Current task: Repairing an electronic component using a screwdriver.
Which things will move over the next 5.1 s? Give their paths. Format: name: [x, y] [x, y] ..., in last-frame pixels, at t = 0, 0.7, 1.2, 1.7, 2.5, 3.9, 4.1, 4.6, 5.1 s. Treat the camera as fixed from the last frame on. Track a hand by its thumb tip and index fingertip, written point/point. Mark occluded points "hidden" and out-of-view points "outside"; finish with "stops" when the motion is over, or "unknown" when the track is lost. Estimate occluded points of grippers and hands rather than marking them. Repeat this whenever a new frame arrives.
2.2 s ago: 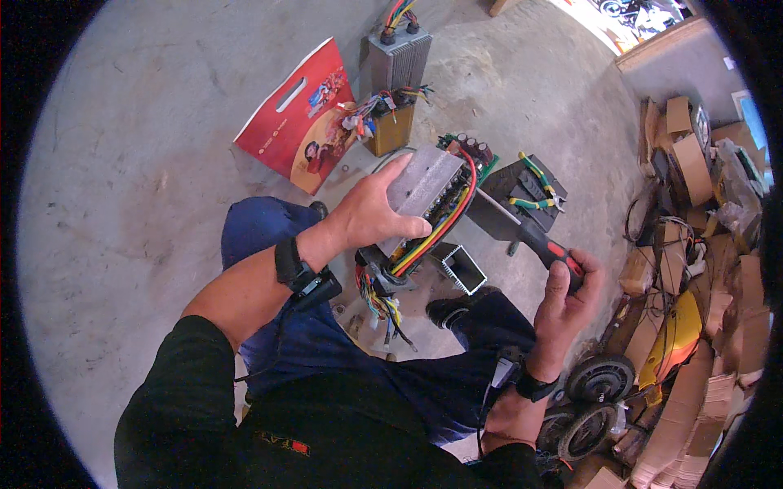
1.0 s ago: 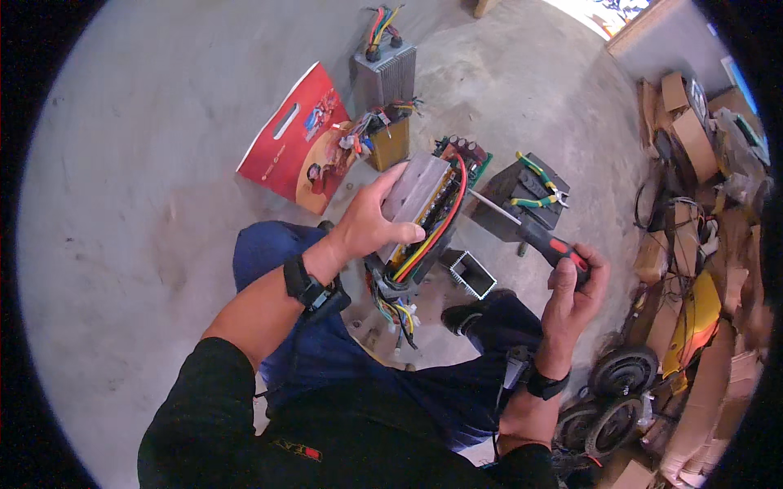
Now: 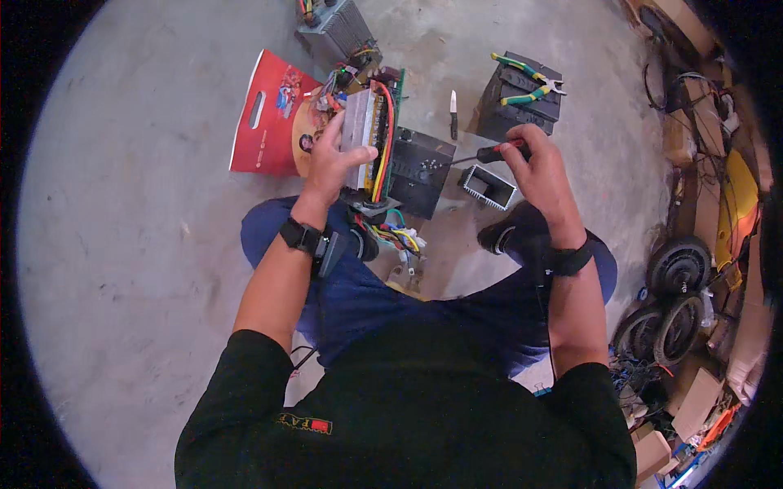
circuit board with aluminum heatsink and colored wires: [371, 139] [376, 145] [378, 145] [379, 145] [391, 148] [374, 144] [375, 143] [375, 147] [387, 152]
black and red screwdriver: [489, 154] [483, 160] [481, 160] [490, 152] [523, 135] [465, 168] [464, 169] [456, 177] [454, 175]
left hand: [371, 150]/[356, 110] [379, 156]/[361, 113] [382, 158]/[362, 114] [382, 155]/[365, 113] [385, 160]/[369, 119] [376, 156]/[362, 117] [378, 156]/[364, 118] [379, 157]/[365, 119] [394, 171]/[367, 132]
right hand: [503, 148]/[510, 138] [496, 155]/[503, 144] [494, 154]/[501, 143] [509, 145]/[515, 136] [562, 134]/[561, 125] [479, 174]/[488, 160] [479, 179]/[485, 162] [473, 191]/[468, 175] [472, 191]/[468, 173]

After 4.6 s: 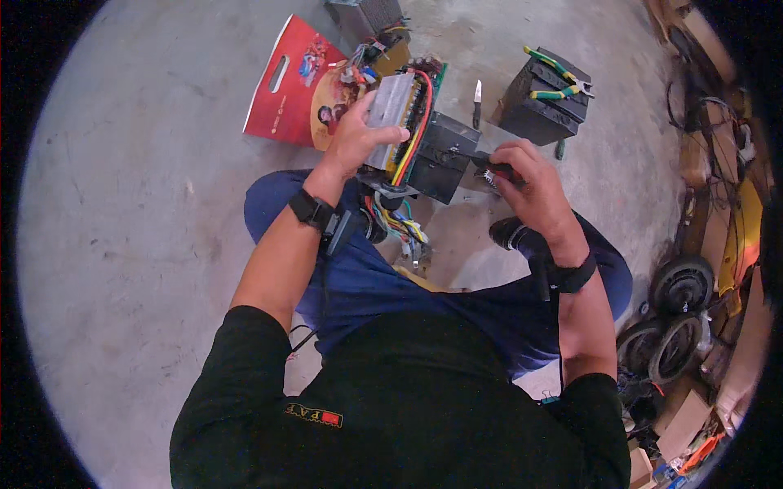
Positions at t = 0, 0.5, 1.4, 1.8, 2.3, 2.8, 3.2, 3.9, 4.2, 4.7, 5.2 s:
circuit board with aluminum heatsink and colored wires: [400, 123] [411, 132] [418, 121] [409, 140] stops
black and red screwdriver: [483, 161] [482, 160] [484, 157] [485, 157] [485, 158] [494, 151] [492, 153] [491, 157] [502, 149] stops
left hand: [405, 133]/[393, 94] [416, 152]/[391, 109] [432, 148]/[423, 118] [454, 174]/[439, 148] [450, 165]/[440, 148] [451, 163]/[437, 146] [446, 165]/[434, 149] [448, 183]/[447, 174] [461, 182]/[462, 178] [449, 167]/[441, 159] [445, 161]/[438, 163]
right hand: [499, 179]/[496, 161] [497, 178]/[496, 159] [498, 171]/[498, 152] [499, 171]/[498, 151] [502, 171]/[498, 151] [510, 166]/[508, 146] [505, 165]/[505, 148] [501, 168]/[501, 150] [518, 160]/[517, 142] [510, 164]/[514, 145] unknown

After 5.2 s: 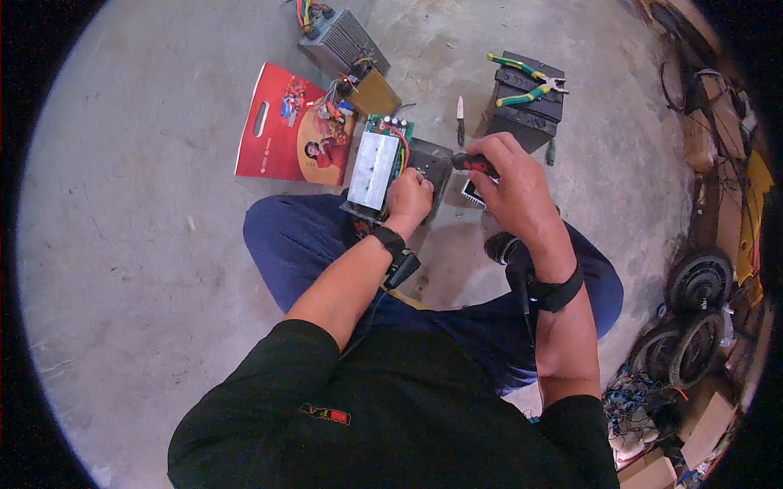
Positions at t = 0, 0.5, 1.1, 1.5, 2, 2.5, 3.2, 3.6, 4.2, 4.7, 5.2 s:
circuit board with aluminum heatsink and colored wires: [377, 167] [377, 167] [377, 167] [377, 167] [377, 167] [381, 161] [335, 161] [375, 173] [362, 162] [362, 148] [371, 148]
black and red screwdriver: [460, 164] [463, 160] [463, 160] [465, 161] [465, 159] [459, 158] [468, 143] [520, 144] [459, 137] [462, 134] [460, 131]
left hand: [426, 182]/[420, 185] [422, 179]/[418, 179] [423, 182]/[419, 180] [422, 165]/[415, 165] [426, 177]/[418, 171] [394, 180]/[360, 146] [340, 169]/[315, 133] [376, 183]/[358, 127] [372, 178]/[343, 125] [377, 171]/[341, 117] [384, 174]/[345, 115]

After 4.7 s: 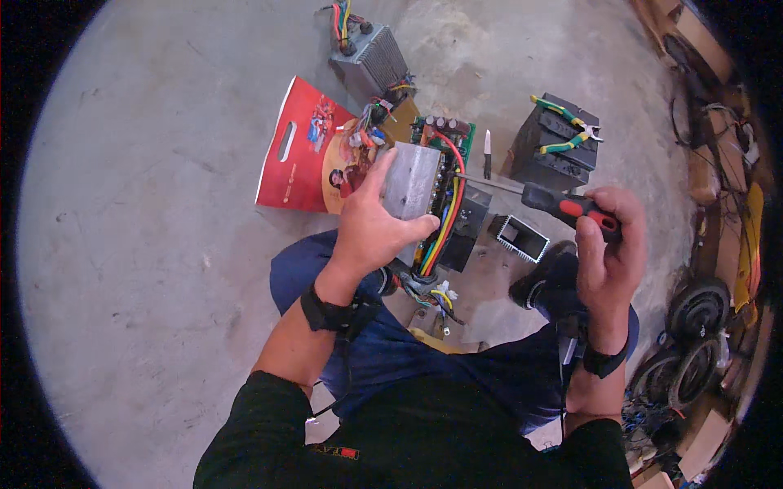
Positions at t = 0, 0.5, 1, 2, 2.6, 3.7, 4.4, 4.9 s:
black and red screwdriver: [540, 198] [539, 195] [537, 197] [522, 198] stops
right hand: [581, 219]/[595, 200] [576, 219]/[595, 200] [572, 221]/[590, 202] [544, 233]/[572, 197] [535, 241]/[557, 204] [541, 241]/[564, 198] [531, 242]/[569, 191] [540, 241]/[570, 185]

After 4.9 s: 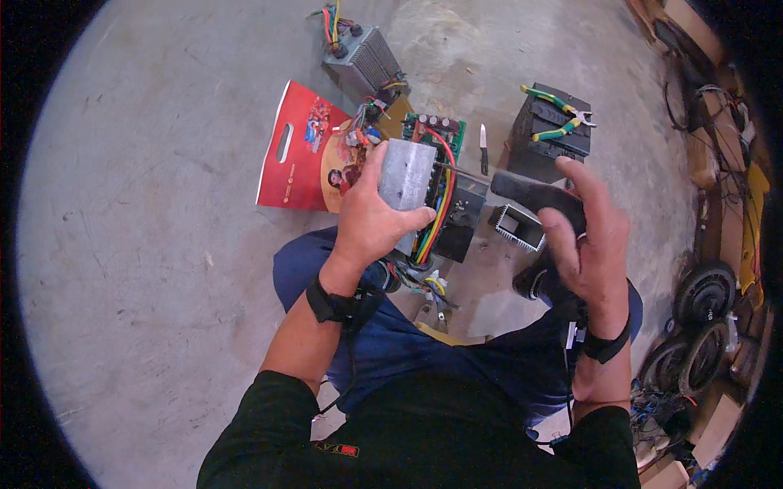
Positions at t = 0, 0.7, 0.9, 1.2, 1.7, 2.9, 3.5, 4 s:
right hand: [532, 224]/[559, 167] [524, 228]/[546, 176] [515, 228]/[550, 174] [523, 222]/[540, 183] [522, 222]/[540, 193] [527, 222]/[544, 193] [530, 223]/[543, 190] [531, 213]/[556, 169]

